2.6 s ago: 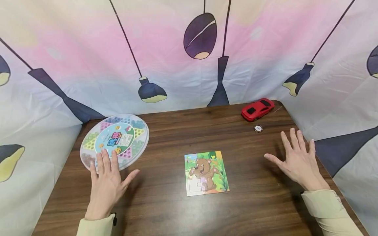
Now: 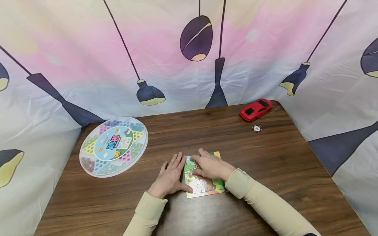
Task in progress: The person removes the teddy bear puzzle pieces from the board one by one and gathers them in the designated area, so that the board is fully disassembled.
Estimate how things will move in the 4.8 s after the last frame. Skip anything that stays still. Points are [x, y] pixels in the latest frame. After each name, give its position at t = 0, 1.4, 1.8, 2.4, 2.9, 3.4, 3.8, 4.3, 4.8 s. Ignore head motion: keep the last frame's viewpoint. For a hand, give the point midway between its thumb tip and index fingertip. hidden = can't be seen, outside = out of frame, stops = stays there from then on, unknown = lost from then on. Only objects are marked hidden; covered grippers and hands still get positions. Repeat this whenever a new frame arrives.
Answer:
blue and green corner puzzle piece: [190, 163] [190, 163] [190, 163] [190, 163] [190, 163] [191, 161] [192, 161] [215, 153] [250, 154]
right hand: [186, 167] [184, 168] [183, 168] [183, 168] [184, 167] [185, 164] [188, 161] [211, 152] [247, 150]

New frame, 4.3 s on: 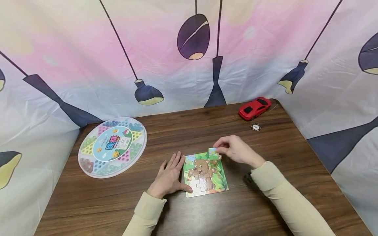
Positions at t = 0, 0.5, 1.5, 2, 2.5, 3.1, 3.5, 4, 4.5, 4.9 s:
blue and green corner puzzle piece: [214, 153] [249, 153] [246, 156] stops
right hand: [210, 151] [246, 149] [243, 152] unknown

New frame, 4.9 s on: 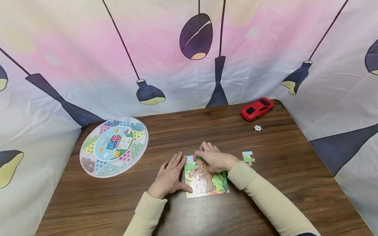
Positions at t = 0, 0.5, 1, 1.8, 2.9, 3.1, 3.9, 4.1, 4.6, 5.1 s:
puzzle piece with bear's head: [201, 162] [202, 161] [202, 161] [203, 160] [255, 154] [271, 155] [267, 155] stops
right hand: [196, 168] [197, 167] [198, 165] [196, 161] [251, 150] [265, 151] [261, 150] stops

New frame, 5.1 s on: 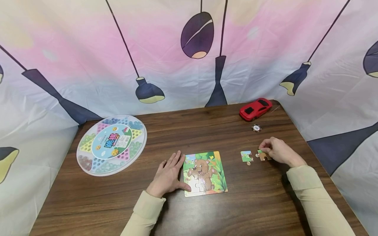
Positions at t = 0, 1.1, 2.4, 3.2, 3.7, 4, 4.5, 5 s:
right hand: [258, 150] [246, 147] [205, 166] [206, 166] [205, 165] [205, 165] [203, 165] [208, 156]

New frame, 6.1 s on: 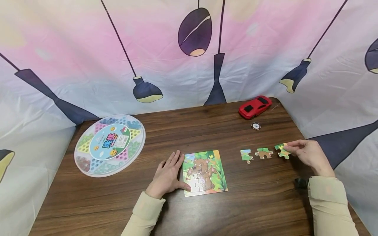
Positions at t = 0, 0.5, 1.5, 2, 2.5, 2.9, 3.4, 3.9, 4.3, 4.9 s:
right hand: [281, 145] [281, 147] [281, 149] [281, 149] [271, 143] [225, 152] [191, 171] [189, 176] stops

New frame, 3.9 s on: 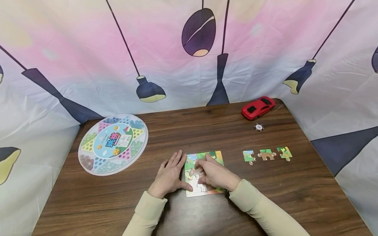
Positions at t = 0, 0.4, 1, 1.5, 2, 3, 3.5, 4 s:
puzzle piece with bear's paw: [193, 174] [193, 173] [194, 173] [192, 174] [193, 173] [197, 165] [242, 167] [256, 175]
right hand: [191, 176] [191, 176] [191, 176] [192, 174] [192, 178] [200, 171] [242, 167] [257, 174]

